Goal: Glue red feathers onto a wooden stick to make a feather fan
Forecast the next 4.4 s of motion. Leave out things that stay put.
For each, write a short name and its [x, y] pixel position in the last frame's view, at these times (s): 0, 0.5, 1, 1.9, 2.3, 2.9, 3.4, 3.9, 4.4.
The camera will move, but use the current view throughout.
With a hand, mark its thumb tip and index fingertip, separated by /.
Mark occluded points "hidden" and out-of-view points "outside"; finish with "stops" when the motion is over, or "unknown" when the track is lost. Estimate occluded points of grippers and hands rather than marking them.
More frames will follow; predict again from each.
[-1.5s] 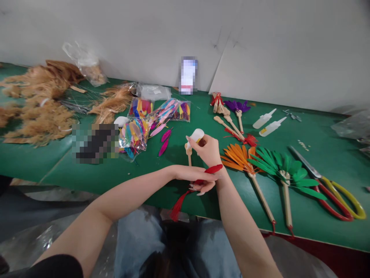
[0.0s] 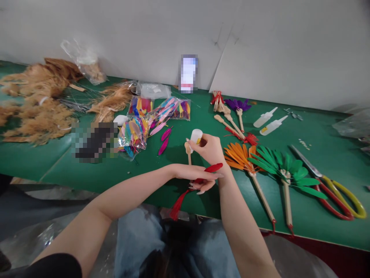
right hand: [187, 141]/[200, 148] [185, 143]/[197, 147] [185, 141]/[192, 145] [188, 136]/[197, 143] [191, 136]/[203, 145] [188, 137]/[198, 146] [189, 136]/[200, 145] stops

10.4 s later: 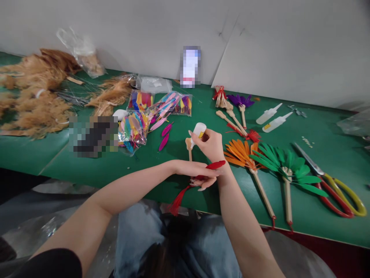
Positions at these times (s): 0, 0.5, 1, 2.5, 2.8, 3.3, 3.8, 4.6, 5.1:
white glue bottle: [198, 131] [196, 131] [197, 132] [197, 130] [200, 129] [202, 129] [201, 128] [206, 127] [207, 126]
right hand: [190, 134]/[201, 142] [188, 134]/[200, 143] [188, 135]/[200, 143] [189, 133]/[198, 140] [192, 132]/[201, 140] [193, 130]/[202, 139] [192, 131]/[198, 138] [196, 127]/[200, 133] [198, 126]/[200, 122]

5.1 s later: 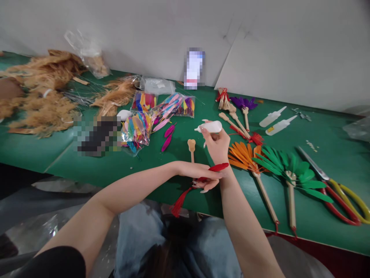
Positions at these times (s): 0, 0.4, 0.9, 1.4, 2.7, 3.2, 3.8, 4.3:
white glue bottle: [210, 127] [222, 124] [227, 124] [210, 132] [222, 123] [211, 131] [205, 132] [207, 132]
right hand: [202, 128]/[203, 124] [225, 119]/[214, 124] [232, 119]/[223, 126] [205, 127]/[207, 139] [223, 123]/[214, 122] [204, 128]/[208, 137] [196, 133]/[198, 135] [199, 132]/[202, 136]

